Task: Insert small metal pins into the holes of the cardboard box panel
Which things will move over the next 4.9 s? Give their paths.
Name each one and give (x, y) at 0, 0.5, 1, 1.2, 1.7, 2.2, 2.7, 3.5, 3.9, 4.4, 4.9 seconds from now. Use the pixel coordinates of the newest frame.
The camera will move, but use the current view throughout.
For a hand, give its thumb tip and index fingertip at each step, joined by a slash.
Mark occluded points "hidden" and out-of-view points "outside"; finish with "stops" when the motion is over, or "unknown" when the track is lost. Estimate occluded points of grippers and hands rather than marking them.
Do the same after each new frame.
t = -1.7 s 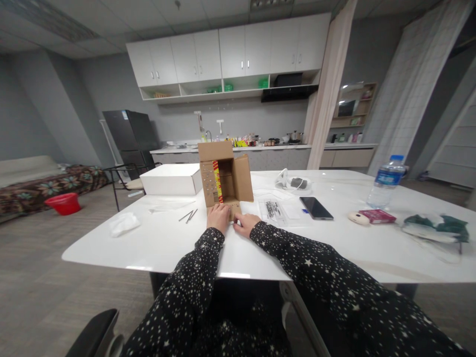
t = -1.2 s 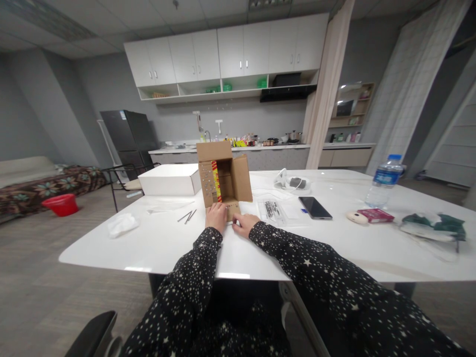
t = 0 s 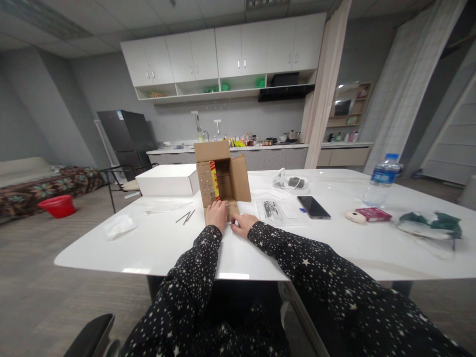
left hand: (226, 208)/(228, 204) (225, 207)/(228, 200) (223, 209)/(227, 199) (224, 210)/(228, 201) (227, 210)/(228, 202) (228, 211)/(227, 203) (229, 212)/(227, 202) (230, 216)/(231, 211) (229, 218)/(230, 217) (229, 221)/(228, 221) (228, 222)/(228, 223)

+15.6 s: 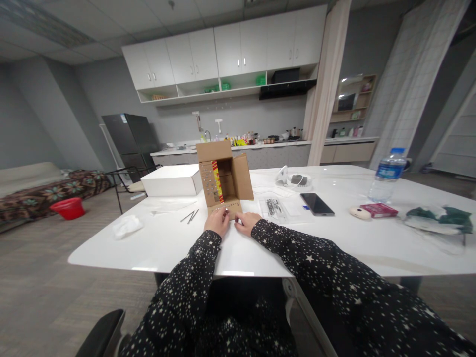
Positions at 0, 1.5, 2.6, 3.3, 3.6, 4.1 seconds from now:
left hand: (228, 215)/(229, 213) (227, 210)/(229, 209) (236, 208)/(237, 207) stops

